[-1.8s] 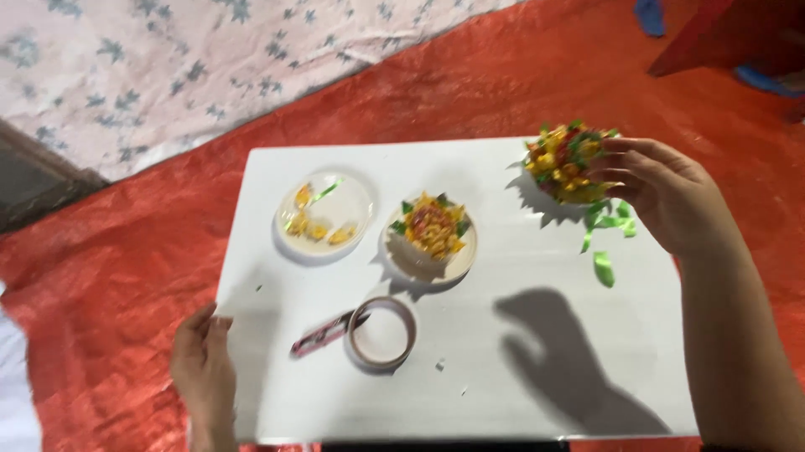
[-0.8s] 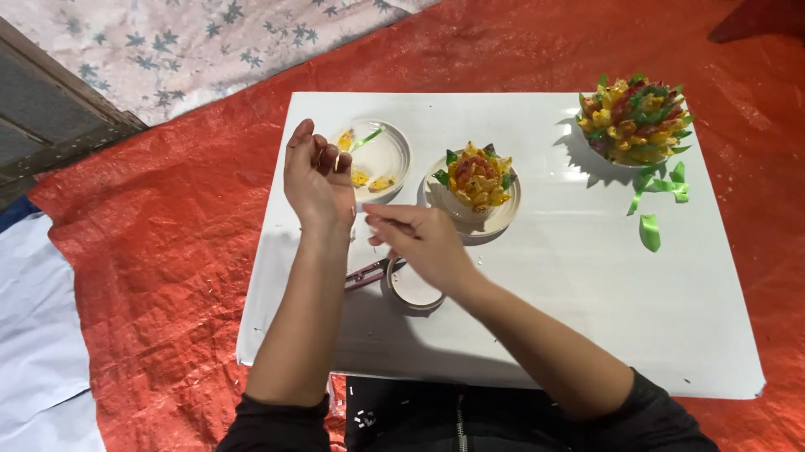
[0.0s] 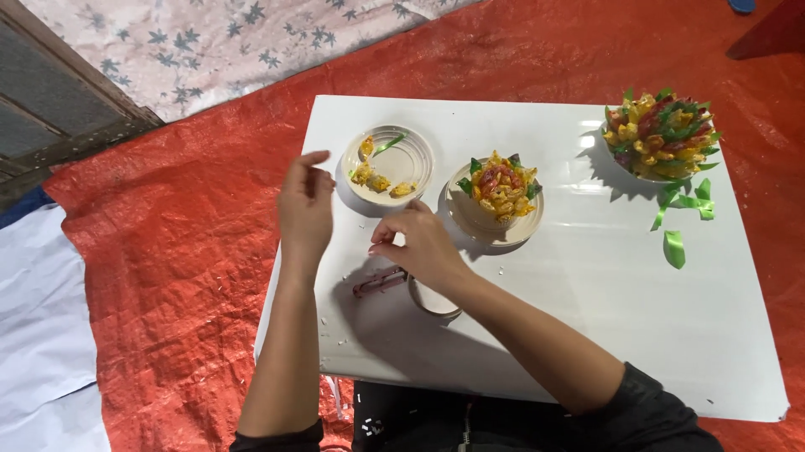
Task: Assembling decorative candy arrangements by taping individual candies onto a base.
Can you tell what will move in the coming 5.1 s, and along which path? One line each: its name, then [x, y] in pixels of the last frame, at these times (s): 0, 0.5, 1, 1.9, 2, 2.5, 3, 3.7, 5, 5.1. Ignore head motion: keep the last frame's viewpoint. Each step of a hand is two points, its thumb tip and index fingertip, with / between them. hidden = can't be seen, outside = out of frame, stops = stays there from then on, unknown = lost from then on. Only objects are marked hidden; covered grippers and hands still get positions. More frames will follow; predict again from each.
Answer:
pink thread snips: [380, 281] [399, 273] [395, 235] [388, 178] [390, 175] [363, 164] [324, 149] [422, 172] [399, 158] [395, 157]
yellow wrapped candy: [379, 183] [379, 183] [379, 183] [377, 163] [377, 160] [376, 150] [339, 147] hidden [399, 187] [399, 187]
yellow wrapped candy: [402, 190] [402, 190] [402, 190] [402, 190] [402, 190] [402, 190] [402, 190] [402, 190] [483, 194] [484, 195]
left hand: [324, 178]/[326, 156] [392, 285]/[393, 254] [368, 231]/[373, 214] [383, 194]/[383, 174] [390, 191]/[383, 174] [380, 157]/[369, 155] [346, 140]/[343, 149] [417, 189]/[414, 171] [412, 172]/[387, 152] [395, 175]/[384, 155]
right hand: [369, 250]/[372, 244] [455, 262]/[451, 272] [477, 271]/[466, 274] [473, 260]/[458, 258] [473, 259]/[457, 256] [473, 255]/[456, 248] [445, 217]/[431, 213] [507, 169]/[490, 161] [492, 204]/[493, 198] [495, 206]/[495, 201]

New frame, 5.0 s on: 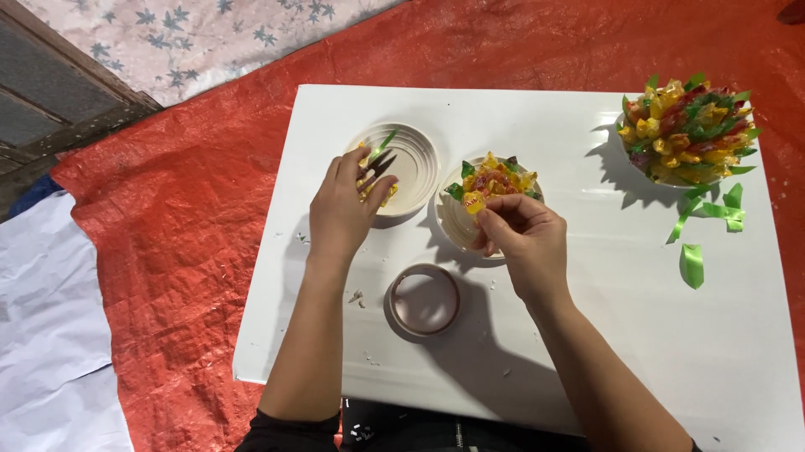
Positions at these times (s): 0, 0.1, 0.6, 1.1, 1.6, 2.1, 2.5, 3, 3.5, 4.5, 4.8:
pink thread snips: [375, 168] [373, 165] [333, 149] [324, 146] [333, 146] [342, 152] [307, 166] [402, 271] [465, 306] [470, 303] [472, 304]
roll of double-sided tape: [424, 300] [424, 300] [424, 300] [424, 300] [425, 298] [409, 304] [458, 253] [450, 255] [454, 250] [449, 265] [448, 265]
yellow wrapped candy: [474, 203] [476, 204] [438, 229] [397, 203] stops
left hand: [394, 179]/[368, 155] [377, 180]/[366, 158] [337, 162]/[326, 140] [327, 158]/[323, 140] [337, 161]/[333, 142] [343, 161]/[341, 144] [307, 153]/[295, 132] [408, 288]/[409, 247] [464, 315]/[478, 334] [468, 313]/[472, 335] [471, 314]/[475, 336]
right hand: [482, 218]/[484, 211] [485, 220]/[486, 213] [446, 236]/[445, 228] [407, 217]/[400, 211] [456, 356]/[432, 332] [437, 321]/[435, 324] [478, 296]/[457, 277] [483, 276]/[459, 273] [488, 276]/[461, 277] [485, 290]/[458, 291] [485, 289]/[459, 290]

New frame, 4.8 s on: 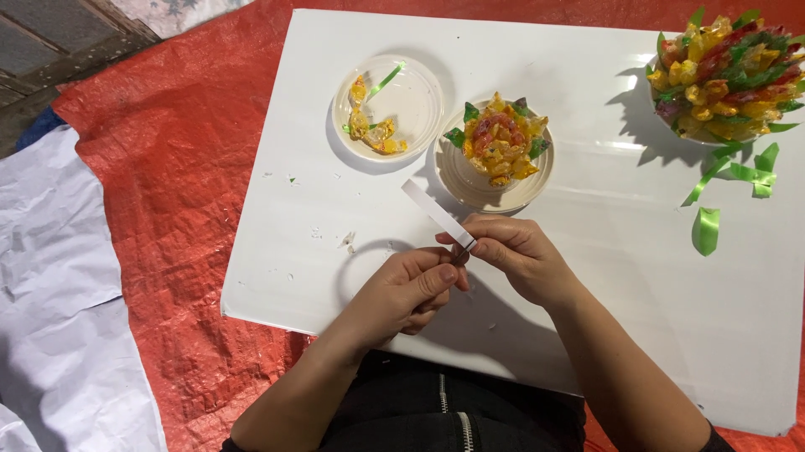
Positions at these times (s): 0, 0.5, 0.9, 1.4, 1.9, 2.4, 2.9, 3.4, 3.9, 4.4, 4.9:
pink thread snips: [458, 255] [457, 254] [421, 279] [404, 275] [477, 298] [534, 315] [307, 232] [250, 236] [220, 269] hidden hidden
roll of double-sided tape: [439, 215] [438, 212] [507, 155] [746, 98] [693, 97] [680, 104] [658, 108] [652, 110] [651, 117] [630, 123] [621, 123]
small piece of white tape: hidden hidden [586, 213] outside [767, 199] [766, 199] [741, 194] [738, 197] [738, 204] [715, 202] [703, 203]
left hand: [455, 265]/[458, 288] [453, 262]/[461, 287] [434, 297]/[446, 275] [422, 277]/[421, 241] [471, 231]/[479, 215] [553, 318]/[571, 313] [366, 201]/[342, 184] [276, 202]/[275, 180] [266, 236]/[271, 206] [486, 350]/[486, 296] [343, 364]/[391, 334]
right hand: [474, 240]/[447, 241] [472, 236]/[447, 239] [579, 208]/[514, 189] outside/[721, 124] [773, 202]/[668, 134] [769, 201]/[660, 136] [747, 197]/[630, 137] [740, 198]/[630, 143] [740, 205]/[628, 147] [719, 203]/[609, 156] [710, 204]/[599, 158]

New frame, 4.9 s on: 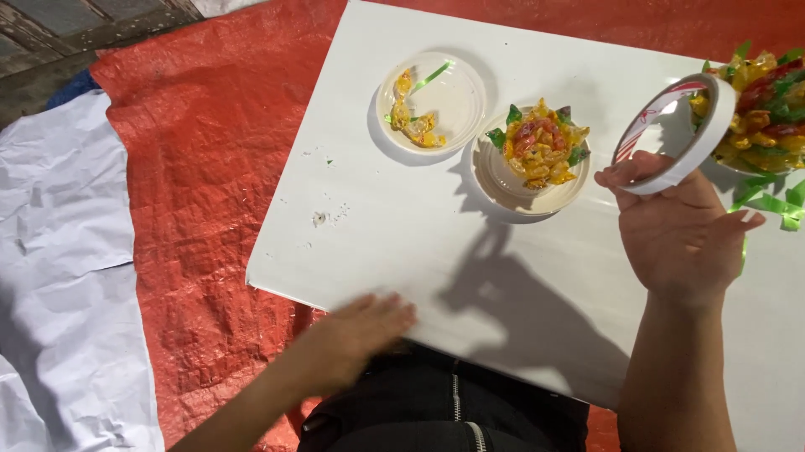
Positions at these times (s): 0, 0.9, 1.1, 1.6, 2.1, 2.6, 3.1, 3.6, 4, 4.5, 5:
pink thread snips: hidden [351, 223] [325, 228] stops
roll of double-sided tape: [673, 133] [591, 153] [528, 183] [449, 251] [442, 255] stops
yellow wrapped candy: [421, 126] [421, 126] [421, 126] [421, 126] [421, 126] [437, 119] [457, 111] [485, 131] [350, 66] [271, 58] [449, 109]
small piece of white tape: [748, 216] [639, 226] hidden hidden hidden hidden hidden hidden hidden hidden hidden
left hand: [363, 343]/[413, 318] [373, 231]/[348, 189] [376, 214]/[357, 172] [415, 247]/[434, 248] [405, 118]/[414, 115] [429, 117]/[425, 114] [447, 95]/[442, 72] [482, 127]/[475, 116] [340, 60]/[343, 67] [258, 64]/[261, 62] [452, 115]/[440, 101]
right hand: [756, 217]/[645, 166] [639, 224]/[575, 181] [562, 248]/[522, 216] [496, 289]/[463, 247] [501, 282]/[467, 239] [508, 274]/[476, 227] [509, 141]/[504, 105] [509, 163]/[479, 148] [393, 214]/[393, 135] [349, 174]/[335, 172] [467, 106]/[451, 90]

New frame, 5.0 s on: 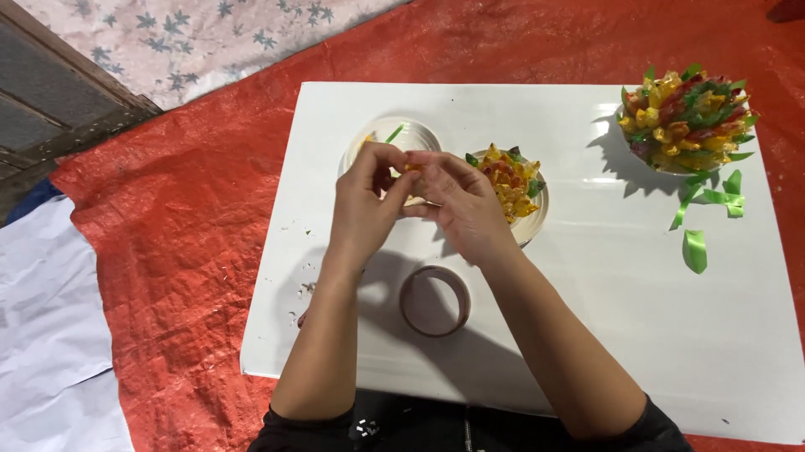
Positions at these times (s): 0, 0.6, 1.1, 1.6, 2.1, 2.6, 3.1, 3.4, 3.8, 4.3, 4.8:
yellow wrapped candy: [413, 169] [452, 182] [435, 212] [463, 184] [493, 171] [489, 162] [490, 161] [491, 160] [489, 160] [495, 165] [472, 176]
left hand: [417, 174]/[404, 165] [459, 208]/[454, 193] [455, 221]/[459, 205] [422, 179]/[413, 180] [449, 189]/[464, 184] [460, 192]/[477, 184] [458, 190]/[476, 181] [462, 190]/[479, 177] [461, 189]/[479, 179] [457, 191]/[475, 185] [468, 196]/[459, 197]
right hand: [429, 166]/[411, 153] [465, 197]/[451, 163] [451, 217]/[436, 184] [472, 200]/[472, 153] [507, 184]/[513, 165] [499, 186]/[507, 168] [497, 189]/[506, 170] [497, 190]/[506, 171] [496, 193]/[503, 176] [501, 188]/[510, 178] [483, 197]/[486, 183]

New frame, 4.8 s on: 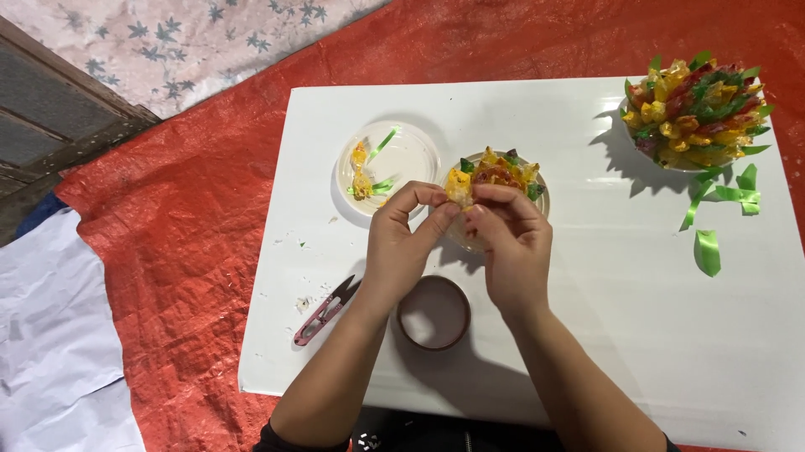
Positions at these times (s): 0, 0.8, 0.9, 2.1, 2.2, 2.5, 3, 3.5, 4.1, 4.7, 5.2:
yellow wrapped candy: [459, 187] [478, 177] [470, 182] [470, 190] [471, 188] [469, 191] [465, 199] [463, 202] [503, 179] [428, 250] [403, 214]
left hand: [456, 208]/[448, 209] [449, 209]/[453, 204] [452, 205]/[453, 205] [448, 212]/[450, 212] [452, 212]/[453, 210] [453, 215]/[448, 216] [448, 218]/[448, 215] [445, 222]/[446, 224] [366, 195]/[378, 198] [425, 261]/[438, 224] [409, 224]/[400, 206]
right hand: [473, 208]/[476, 192] [483, 200]/[481, 203] [472, 204]/[472, 206] [467, 213]/[470, 216] [471, 209]/[472, 214] [467, 212]/[469, 218] [461, 218]/[467, 223] [459, 221]/[465, 226] [507, 199]/[509, 197] [441, 253]/[430, 252] [563, 179]/[562, 135]

